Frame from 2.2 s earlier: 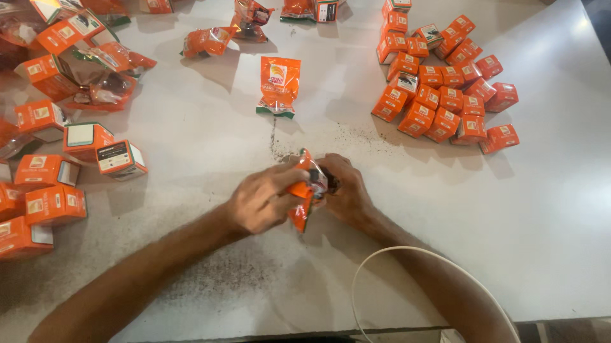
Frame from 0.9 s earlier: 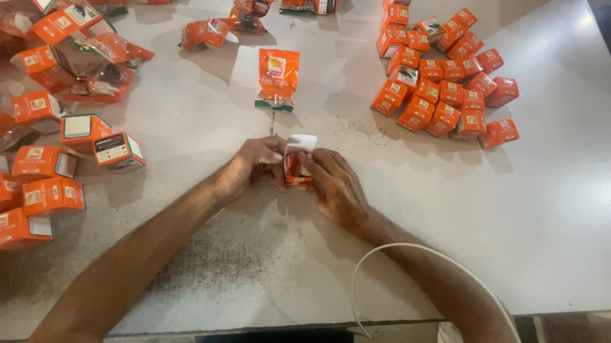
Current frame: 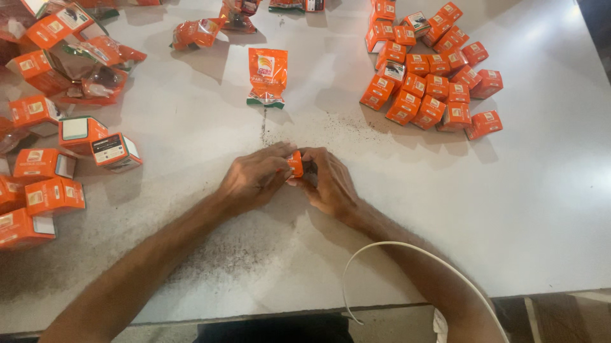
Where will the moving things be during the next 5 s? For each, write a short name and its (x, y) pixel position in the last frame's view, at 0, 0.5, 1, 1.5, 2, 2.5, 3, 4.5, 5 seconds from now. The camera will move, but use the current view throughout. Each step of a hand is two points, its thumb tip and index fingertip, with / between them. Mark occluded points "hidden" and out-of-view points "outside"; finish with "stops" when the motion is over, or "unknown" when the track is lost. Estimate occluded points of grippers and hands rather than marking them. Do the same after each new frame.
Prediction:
small orange carton: (297, 165) (312, 137) (353, 82) stops
small orange carton: (313, 5) (313, 5) outside (320, 135) (298, 159) (298, 166) (296, 167) (302, 165) (303, 152)
orange plastic pouch: (267, 77) (267, 77) (267, 77) (267, 77) (268, 115) (291, 159) (289, 158) hidden hidden
left hand: (287, 171)/(284, 166) (284, 167)/(287, 150) (328, 36)/outside (294, 137)/(300, 81) (283, 142)/(270, 124) (289, 189)/(292, 154) (293, 157)/(284, 138) (296, 175)/(295, 165) (280, 173)/(290, 149)
right hand: (289, 179)/(306, 157) (307, 155)/(320, 124) (306, 164)/(318, 133) (308, 157)/(327, 126) (298, 175)/(306, 146) (294, 189)/(300, 156) (293, 186)/(304, 152) (297, 183)/(308, 156) (305, 167)/(312, 136)

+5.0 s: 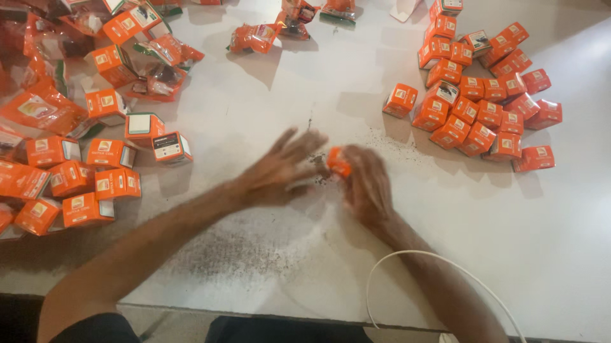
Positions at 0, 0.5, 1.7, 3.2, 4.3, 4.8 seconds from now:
small orange carton: (338, 162) (430, 100) stops
small orange carton: hidden (262, 7) (338, 175) (319, 167) (334, 173) (330, 154)
orange plastic pouch: (254, 38) (254, 38) (328, 177) (318, 169) hidden hidden
left hand: (312, 179)/(325, 157) (270, 32)/(271, 21) (320, 183)/(329, 164) (320, 162)/(320, 158) (320, 177)/(321, 172) (304, 161)/(318, 136)
right hand: (337, 175)/(349, 147) (330, 175)/(353, 142) (325, 191)/(332, 163) (319, 185)/(327, 161) (320, 185)/(342, 165) (324, 167)/(337, 129)

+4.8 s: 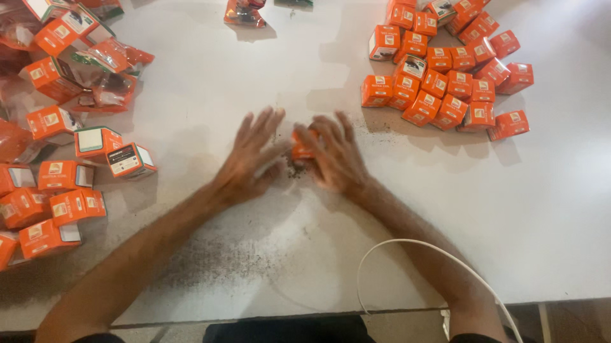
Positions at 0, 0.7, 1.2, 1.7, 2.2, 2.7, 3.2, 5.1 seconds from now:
small orange carton: (304, 145) (367, 58) stops
small orange carton: hidden (299, 78) (315, 134) (315, 158) (301, 154) (297, 150) (300, 153) (369, 89)
orange plastic pouch: (245, 12) (245, 12) (300, 56) (304, 163) (299, 149) (297, 152) hidden hidden
orange plastic pouch: (294, 3) (294, 3) (294, 3) (294, 3) (294, 3) (294, 3) (294, 3) outside
left hand: (281, 154)/(290, 127) (289, 89)/(281, 53) (280, 74)/(294, 55) (299, 167)/(300, 155) (292, 144)/(284, 130) (286, 147)/(295, 138) (296, 166)/(300, 148) (307, 3)/outside
right hand: (303, 157)/(309, 117) (312, 137)/(332, 96) (308, 149)/(316, 117) (304, 170)/(306, 143) (296, 174)/(306, 138) (298, 169)/(301, 140) (300, 166)/(316, 143) (313, 141)/(327, 101)

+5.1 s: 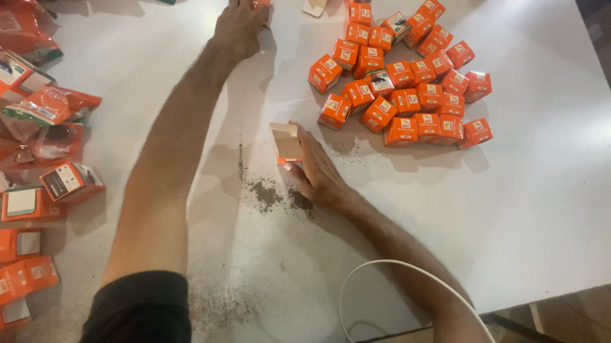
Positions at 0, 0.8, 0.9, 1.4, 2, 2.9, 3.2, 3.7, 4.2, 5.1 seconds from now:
small orange carton: (287, 145) (278, 174) (274, 173) (268, 174) (265, 177) (265, 173) (303, 82) hidden hidden hidden
small orange carton: hidden hidden hidden hidden hidden hidden hidden (346, 25) (310, 86) (285, 166)
orange plastic pouch: (260, 8) (271, 182) (265, 177) (260, 176) (263, 181) hidden hidden hidden hidden hidden
orange plastic pouch: hidden hidden hidden hidden hidden hidden hidden outside (258, 56) (281, 167)
left hand: (265, 29)/(272, 10) (269, 195)/(271, 165) (271, 194)/(271, 166) (264, 169)/(249, 150) (259, 164)/(264, 161) (259, 195)/(264, 187) (269, 96)/(263, 67) (339, 12)/outside unknown
right hand: (286, 165)/(295, 124) (281, 194)/(275, 166) (278, 196)/(272, 163) (278, 192)/(278, 151) (276, 189)/(266, 166) (269, 195)/(270, 154) (294, 99)/(309, 64) (327, 70)/(358, 19) (305, 102)/(326, 66) (285, 189)/(284, 154)

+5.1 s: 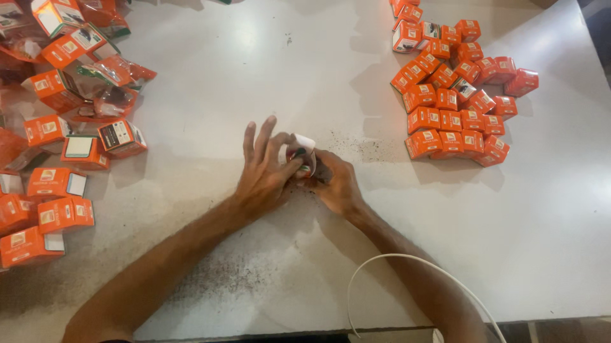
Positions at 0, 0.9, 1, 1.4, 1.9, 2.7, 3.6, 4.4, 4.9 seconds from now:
small orange carton: (304, 160) (302, 158) (301, 156) (303, 160) (303, 162) (383, 82) stops
small orange carton: hidden hidden hidden hidden hidden hidden (327, 109) (317, 106) (346, 171)
orange plastic pouch: hidden hidden hidden hidden hidden hidden (350, 90) (350, 90) (355, 112)
left hand: (302, 175)/(299, 161) (300, 146)/(301, 145) (304, 149)/(301, 145) (300, 149)/(310, 141) (300, 168)/(306, 157) outside outside (257, 21)/(251, 8) (357, 121)/(357, 104)
right hand: (300, 182)/(305, 150) (307, 172)/(311, 151) (308, 172)/(312, 154) (307, 170)/(313, 152) (307, 169)/(324, 149) (331, 165)/(357, 124) (325, 155)/(349, 114) (313, 126)/(332, 89) (333, 186)/(349, 162)

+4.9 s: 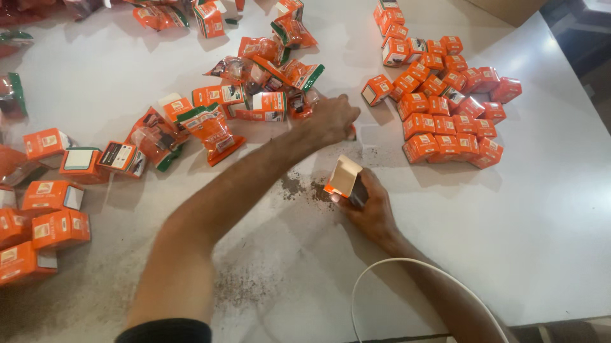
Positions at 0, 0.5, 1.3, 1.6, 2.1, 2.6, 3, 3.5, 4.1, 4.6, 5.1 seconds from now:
small orange carton: (346, 181) (334, 194) (316, 180) (317, 183) (310, 184) (325, 188) (318, 189) (395, 103) stops
small orange carton: (268, 105) (268, 105) (268, 105) (268, 105) (268, 105) (268, 105) (268, 105) (241, 90) (317, 177) (330, 180) (319, 181)
orange plastic pouch: (347, 126) (316, 193) (308, 181) (309, 180) hidden hidden hidden hidden hidden hidden hidden
orange plastic pouch: (302, 105) (302, 105) (302, 105) (302, 105) (302, 105) (302, 105) (302, 105) (302, 105) (279, 108) (312, 182) (312, 180)
left hand: (350, 135)/(349, 119) (308, 205)/(314, 190) (314, 186)/(301, 157) (314, 182)/(306, 172) (312, 179)/(308, 173) (313, 195)/(316, 185) (311, 209)/(314, 194) (253, 99)/(252, 76) (294, 122)/(289, 97) (319, 194)/(324, 183) (309, 177)/(303, 157)
right hand: (334, 197)/(347, 172) (313, 205)/(324, 183) (310, 204)/(319, 176) (310, 203)/(326, 173) (310, 200)/(319, 181) (313, 199)/(333, 179) (312, 201)/(321, 170) (327, 181)/(340, 147) (318, 190)/(326, 161) (320, 195)/(327, 178) (313, 200)/(323, 171)

